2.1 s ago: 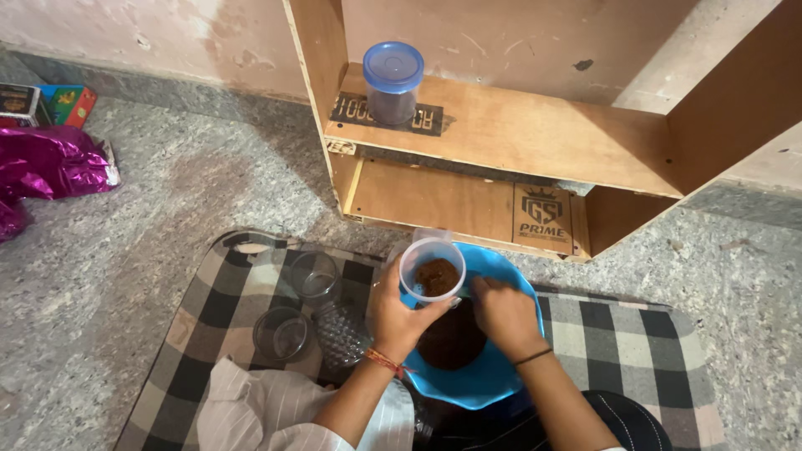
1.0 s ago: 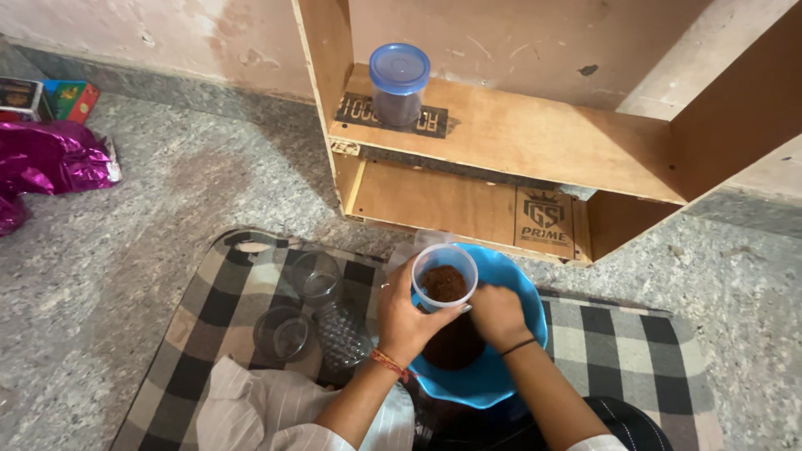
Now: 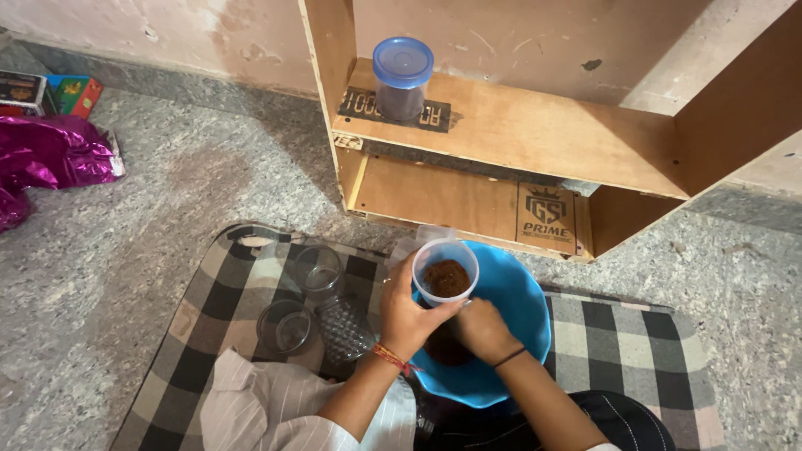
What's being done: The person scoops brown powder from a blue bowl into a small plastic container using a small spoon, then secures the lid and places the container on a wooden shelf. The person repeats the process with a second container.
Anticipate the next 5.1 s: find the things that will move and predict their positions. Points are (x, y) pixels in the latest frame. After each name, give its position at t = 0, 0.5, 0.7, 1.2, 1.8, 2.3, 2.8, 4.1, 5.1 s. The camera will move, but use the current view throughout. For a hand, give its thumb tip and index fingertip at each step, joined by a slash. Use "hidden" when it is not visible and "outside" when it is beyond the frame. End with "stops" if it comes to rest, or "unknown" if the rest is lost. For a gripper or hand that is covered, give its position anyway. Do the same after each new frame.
clear round plastic container: (445, 273) (444, 271) (444, 274) (444, 274) (444, 275) (444, 273) (444, 274) (466, 299) (463, 290)
small green plastic spoon: hidden hidden hidden hidden (451, 329) (441, 345) (445, 346) (502, 274) (492, 278)
small white measuring spoon: hidden hidden hidden (434, 356) (434, 356) (432, 362) (438, 369) (475, 287) (458, 289)
left hand: (462, 297)/(426, 248) (461, 297)/(425, 249) (464, 299)/(426, 250) (464, 300)/(425, 250) (462, 299)/(427, 252) (462, 299)/(424, 250) (463, 300)/(426, 251) (472, 334)/(450, 270) (475, 324)/(446, 263)
right hand: (455, 319)/(456, 319) (449, 319)/(446, 307) (452, 324)/(446, 305) (445, 331)/(439, 313) (457, 326)/(460, 322) (449, 326)/(446, 327) (452, 328)/(447, 328) (518, 269)/(510, 260) (522, 278)/(519, 278)

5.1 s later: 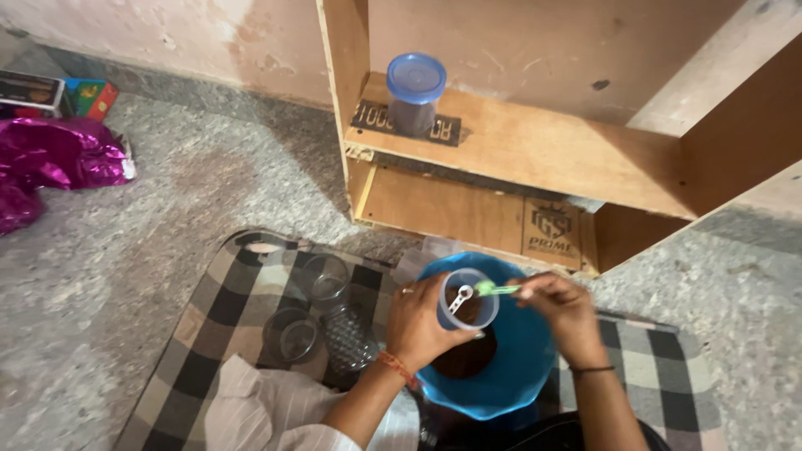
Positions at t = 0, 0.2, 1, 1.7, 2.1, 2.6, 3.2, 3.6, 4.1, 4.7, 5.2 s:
clear round plastic container: (466, 301) (456, 287) (453, 290) (454, 291) (454, 290) (455, 292) (454, 291) (454, 291) (463, 310) (463, 306) (461, 300)
small green plastic spoon: (495, 289) (517, 283) hidden hidden (448, 361) (445, 353) (452, 357) (470, 353) (508, 290) (503, 291) (540, 276)
small white measuring spoon: (461, 299) (455, 287) (452, 288) (452, 288) (452, 288) (452, 290) (451, 289) (449, 287) (452, 304) (457, 299) (458, 295)
left hand: (478, 335)/(450, 273) (475, 315)/(445, 262) (471, 315)/(440, 264) (472, 317)/(441, 267) (471, 317)/(439, 264) (472, 316)/(438, 264) (471, 317)/(441, 266) (469, 314)/(437, 262) (468, 343)/(445, 283) (470, 339)/(445, 279) (472, 331)/(445, 273)
right hand: (525, 291)/(522, 290) (546, 283)/(543, 280) (450, 358)/(448, 353) (450, 341)/(445, 335) (453, 348)/(451, 343) (450, 343)/(450, 336) (460, 347)/(452, 347) (481, 342)/(469, 340) (525, 290)/(522, 283) (525, 298)/(517, 287) (555, 293)/(550, 278)

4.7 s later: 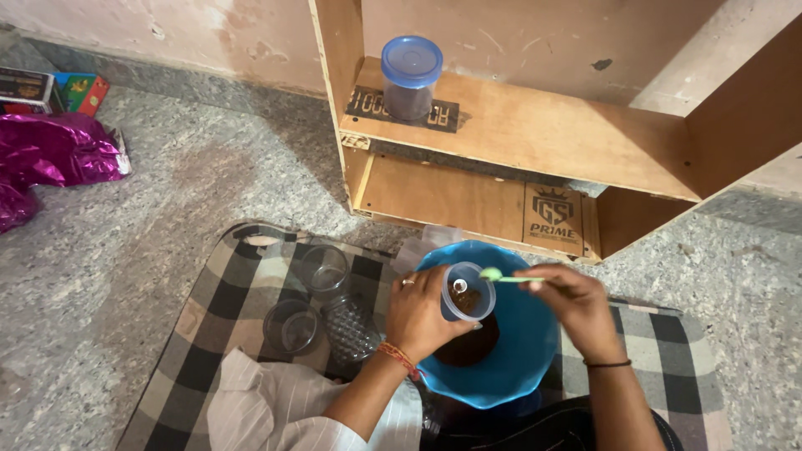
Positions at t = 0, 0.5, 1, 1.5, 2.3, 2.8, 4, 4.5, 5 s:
clear round plastic container: (466, 293) (464, 288) (454, 276) (467, 287) stops
small green plastic spoon: (506, 277) (545, 261) (479, 326) stops
small white measuring spoon: (460, 287) (460, 283) (451, 271) (465, 273) (453, 273) hidden (448, 271) stops
round blue plastic lid: hidden (524, 400) (524, 400) (524, 400) (524, 400) (524, 400) (524, 400) (524, 400) (550, 384)
round transparent grey lid: hidden hidden hidden hidden (528, 253) (486, 267) hidden hidden hidden
left hand: (474, 326)/(447, 266) (475, 319)/(447, 261) (468, 305)/(443, 254) (484, 319)/(448, 251) (479, 307)/(442, 253) (479, 314)/(452, 254) (481, 312)/(443, 246) stops
right hand: (528, 284)/(520, 273) (559, 278)/(554, 263) (550, 310)/(551, 305) (568, 290)/(570, 290) (543, 269)/(543, 268) (502, 291)/(517, 283) (553, 313)/(569, 309) (536, 337)/(545, 331) (560, 366)/(553, 352)

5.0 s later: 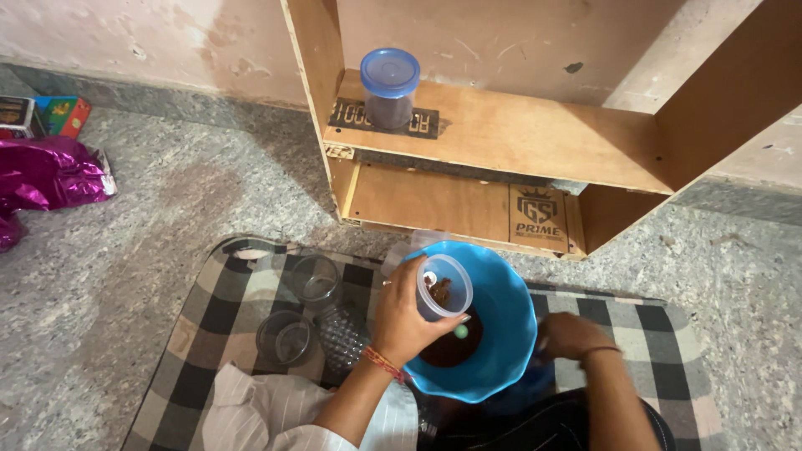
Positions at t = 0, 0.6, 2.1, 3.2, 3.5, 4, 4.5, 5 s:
clear round plastic container: (442, 288) (451, 297) (443, 308) (446, 309) (443, 312) (444, 309) stops
round blue plastic lid: (531, 380) (496, 278) (455, 302) (462, 304) (459, 309) (459, 302) stops
left hand: (463, 315)/(424, 255) (467, 328)/(437, 263) (463, 340)/(449, 273) (457, 337)/(447, 274) (461, 341)/(447, 277) (459, 335)/(447, 276) stops
right hand: (546, 363)/(539, 349) (513, 278)/(508, 258) (464, 344)/(456, 274) (458, 338)/(459, 271) (461, 347)/(454, 284) (455, 337)/(462, 271) (457, 340)/(460, 271) (457, 341)/(452, 280)

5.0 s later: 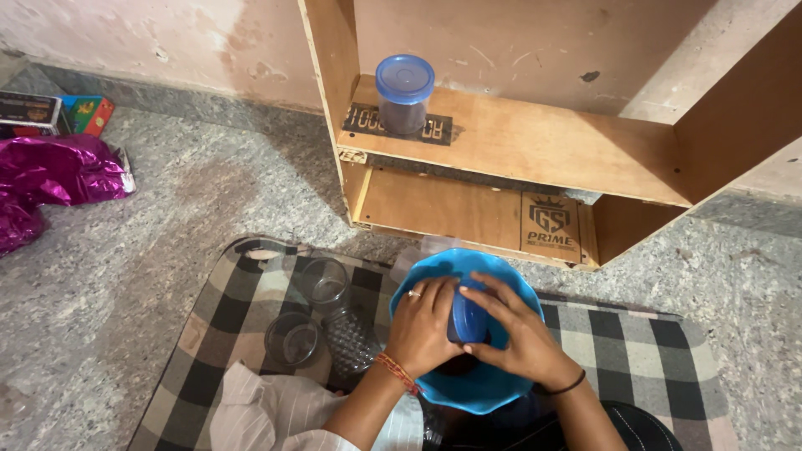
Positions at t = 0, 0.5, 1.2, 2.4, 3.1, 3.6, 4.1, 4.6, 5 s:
clear round plastic container: (451, 314) (453, 316) (455, 319) (468, 337) (469, 318) (470, 331) (472, 326) (473, 319) (472, 315)
round blue plastic lid: (470, 312) (470, 314) (471, 317) (477, 335) (475, 314) (477, 327) (479, 322) (482, 315) (478, 311)
left hand: (471, 343)/(456, 281) (470, 341)/(458, 282) (468, 346)/(460, 284) (467, 381)/(483, 308) (484, 345)/(460, 281) (477, 375)/(477, 295) (485, 366)/(469, 291) (480, 362)/(471, 284) (478, 345)/(463, 280)
right hand: (467, 351)/(463, 289) (463, 344)/(471, 282) (464, 335)/(480, 282) (477, 391)/(483, 279) (456, 346)/(499, 267) (466, 375)/(490, 274) (462, 361)/(498, 281) (471, 364)/(513, 261) (456, 344)/(512, 267)

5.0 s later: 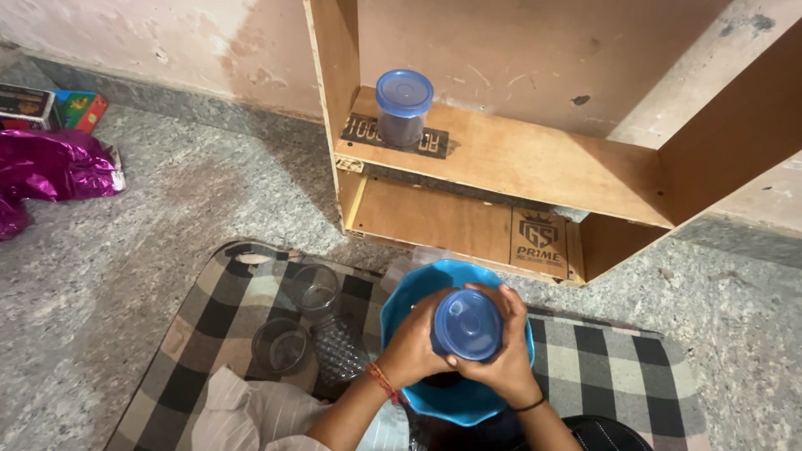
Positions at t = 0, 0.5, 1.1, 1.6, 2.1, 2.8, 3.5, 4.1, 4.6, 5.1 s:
clear round plastic container: (462, 328) (464, 334) (463, 334) (461, 323) (464, 327) (461, 332) (461, 320) (459, 305) (519, 195) (484, 122)
round blue plastic lid: (469, 324) (471, 331) (470, 330) (467, 317) (473, 322) (471, 326) (469, 311) (468, 295) (532, 185) (487, 106)
left hand: (468, 358)/(454, 293) (469, 382)/(463, 303) (468, 363)/(459, 301) (473, 353)/(444, 296) (469, 357)/(446, 291) (469, 371)/(467, 301) (470, 346)/(447, 284) (460, 335)/(436, 269) (414, 295)/(390, 245) (346, 287)/(327, 237)
right hand: (446, 357)/(503, 282) (460, 371)/(499, 278) (447, 364)/(496, 287) (454, 353)/(504, 268) (454, 357)/(499, 272) (454, 361)/(493, 275) (450, 347)/(503, 274) (449, 333)/(473, 287) (497, 215)/(529, 188) (461, 137)/(505, 115)

